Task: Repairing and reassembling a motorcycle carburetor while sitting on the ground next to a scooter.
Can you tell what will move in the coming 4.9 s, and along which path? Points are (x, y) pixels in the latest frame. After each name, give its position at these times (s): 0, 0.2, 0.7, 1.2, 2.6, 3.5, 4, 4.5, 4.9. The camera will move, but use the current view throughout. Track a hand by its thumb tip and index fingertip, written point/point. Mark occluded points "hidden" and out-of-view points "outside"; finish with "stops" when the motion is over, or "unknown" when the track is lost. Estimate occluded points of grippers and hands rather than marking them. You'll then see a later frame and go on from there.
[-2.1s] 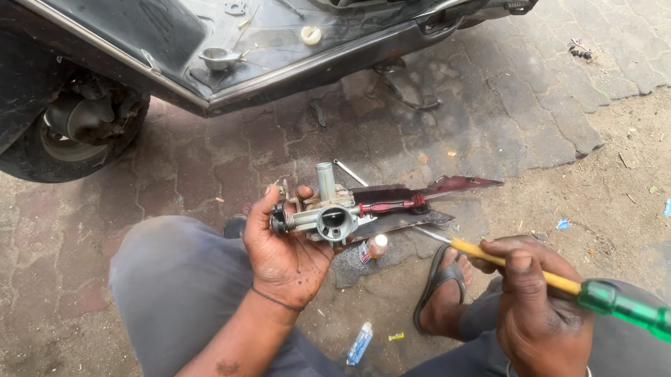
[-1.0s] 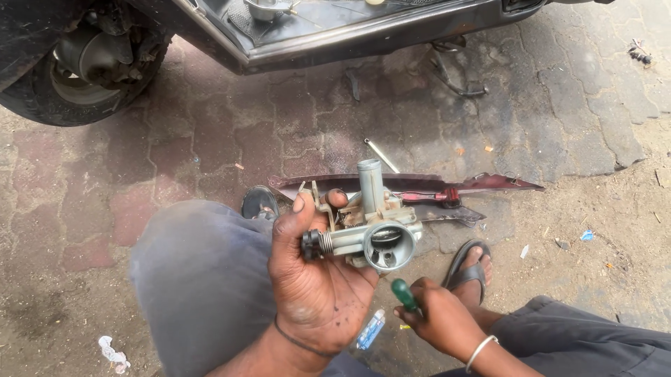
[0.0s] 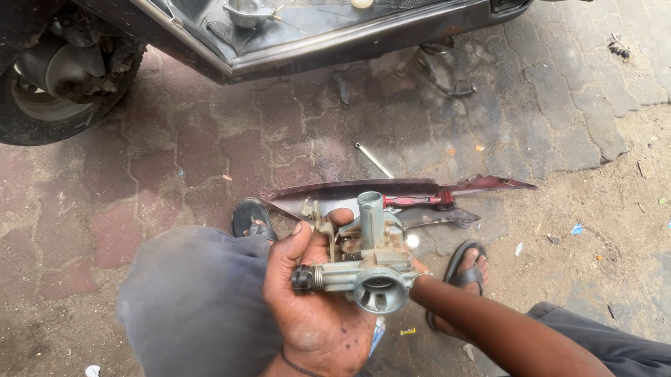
metal carburetor: (362, 262) (368, 263) (381, 214) (428, 192) (450, 184) (442, 193) (451, 190) (429, 200) (413, 211)
plastic bottle of orange liquid: (410, 243) (417, 247) (509, 216) (616, 251) (625, 281) (591, 278) outside (582, 239) (453, 261)
left hand: (293, 229)/(350, 214) (288, 231)/(353, 218) (323, 192)/(364, 185) (395, 174)/(415, 167) (414, 177)/(439, 156) (407, 175)/(422, 181) (407, 156)/(429, 173) (366, 160)/(442, 161) (363, 170)/(431, 164)
right hand: (386, 246)/(376, 246) (392, 236)/(374, 239) (512, 220)/(504, 221) (536, 257)/(585, 214) (530, 269)/(603, 235) (522, 267)/(582, 236) outside (626, 224)/(556, 222) (459, 251)/(447, 255)

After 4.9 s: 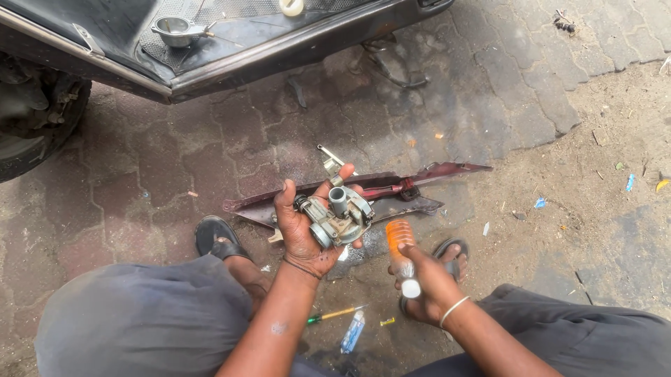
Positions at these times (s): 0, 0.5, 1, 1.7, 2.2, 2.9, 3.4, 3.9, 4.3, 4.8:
metal carburetor: (335, 215) (334, 225) (327, 213) (334, 220) (345, 223) (324, 210) (307, 178) (313, 160) (312, 166) (355, 217)
plastic bottle of orange liquid: (403, 254) (386, 246) (376, 236) (387, 237) stops
dark blue cloth: hidden hidden hidden hidden hidden hidden (371, 336) (457, 243) (543, 274) (405, 248)
left hand: (281, 183)/(351, 168) (281, 190)/(356, 190) (273, 181)/(341, 177) (317, 190)/(353, 185) (337, 192)/(369, 194) (301, 183)/(336, 174) (289, 143)/(330, 141) (286, 124)/(325, 117) (289, 129)/(322, 129) (357, 179)/(385, 182)
right hand: (406, 245)/(400, 249) (391, 263)/(398, 244) (390, 248)/(383, 226) (394, 260)/(385, 220) (384, 262)/(364, 234) (353, 325)/(348, 310) (387, 323)/(375, 317) (506, 221)/(478, 202) (561, 260)/(524, 238) (404, 284)/(399, 273)

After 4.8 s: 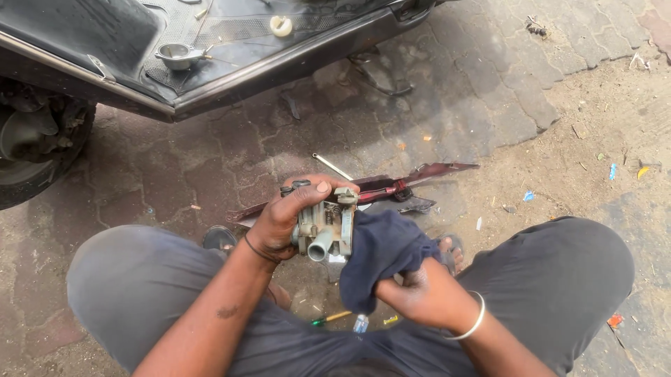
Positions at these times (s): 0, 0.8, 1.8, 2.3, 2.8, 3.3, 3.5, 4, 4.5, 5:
metal carburetor: (325, 223) (333, 254) (330, 232) (339, 203) (334, 200) (330, 209) (328, 204) (336, 219) stops
dark blue cloth: (380, 251) (413, 258) (426, 315) (425, 298) (370, 267) (371, 273) (396, 265) (377, 295) (390, 281) (364, 291)
left hand: (324, 187)/(352, 189) (337, 214)/(353, 232) (313, 196)/(353, 193) (324, 201)/(317, 184) (341, 215)/(319, 200) (330, 221)/(310, 210) (332, 215)/(314, 205) (329, 226)/(312, 219) (334, 222)/(320, 220) (325, 217)/(312, 216)
right hand: (381, 285)/(376, 275) (411, 295)/(389, 273) (423, 341)/(412, 314) (420, 332)/(415, 278) (359, 298)/(360, 285) (338, 304)/(335, 277) (361, 281)/(361, 255) (369, 317)/(360, 272) (354, 311)/(350, 294) (342, 308)/(341, 288)

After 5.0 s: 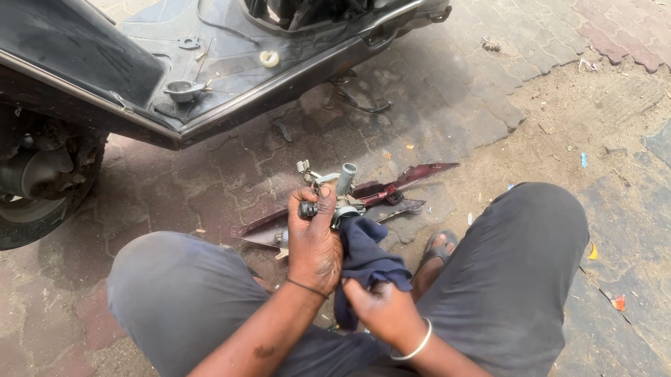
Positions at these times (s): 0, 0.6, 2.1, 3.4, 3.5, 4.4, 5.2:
metal carburetor: (334, 198) (315, 200) (323, 218) (268, 190) (273, 194) (364, 253) (390, 275)
dark blue cloth: (367, 264) (415, 244) (367, 263) (352, 316) (351, 318) hidden (356, 318)
left hand: (325, 196)/(313, 198) (300, 196)/(293, 201) (295, 212)/(312, 207) (276, 204)/(257, 194) (275, 211)/(253, 194) (380, 288)/(397, 270) (415, 341)/(348, 233)
right hand: (348, 282)/(346, 264) (402, 275)/(401, 257) (334, 286)/(327, 261) unknown

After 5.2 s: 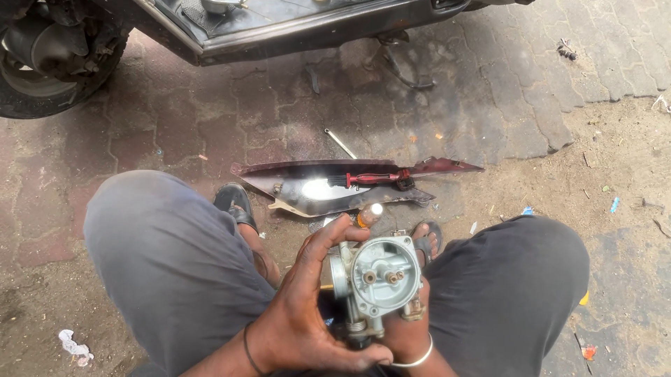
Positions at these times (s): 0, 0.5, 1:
metal carburetor: (377, 283) (387, 318) (347, 180)
dark blue cloth: (329, 307) (375, 264) hidden
left hand: (380, 360)/(347, 223) (353, 336)/(347, 279) (339, 250)/(325, 141)

